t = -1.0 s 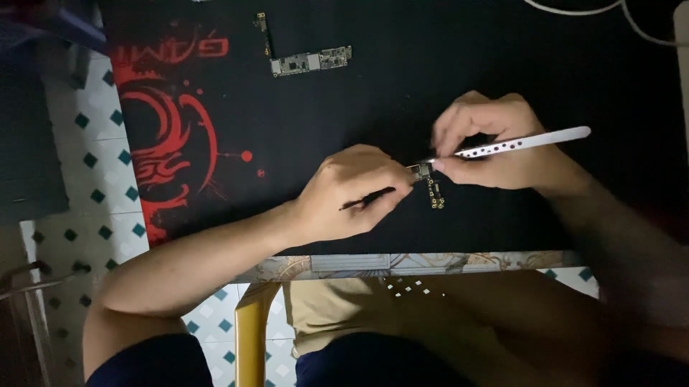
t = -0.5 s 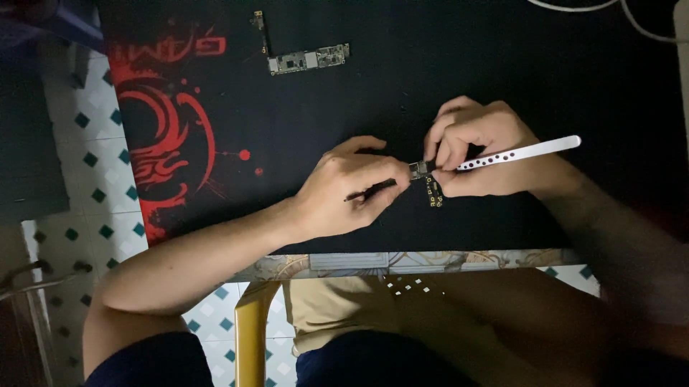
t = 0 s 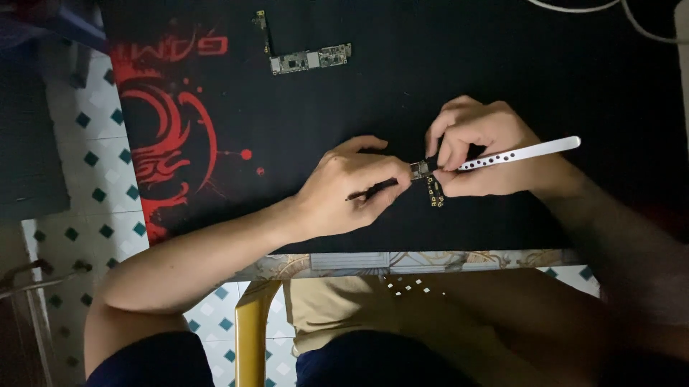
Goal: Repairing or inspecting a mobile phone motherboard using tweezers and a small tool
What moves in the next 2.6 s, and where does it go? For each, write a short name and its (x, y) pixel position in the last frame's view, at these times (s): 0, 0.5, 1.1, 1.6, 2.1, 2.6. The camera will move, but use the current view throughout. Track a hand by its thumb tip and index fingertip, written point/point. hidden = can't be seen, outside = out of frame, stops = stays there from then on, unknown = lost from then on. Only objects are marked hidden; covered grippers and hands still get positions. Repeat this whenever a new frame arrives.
right hand: (439, 166)/(456, 175) (440, 168)/(455, 175) (440, 166)/(457, 173) (439, 167)/(453, 176) (436, 168)/(452, 179) (428, 185)/(451, 180)

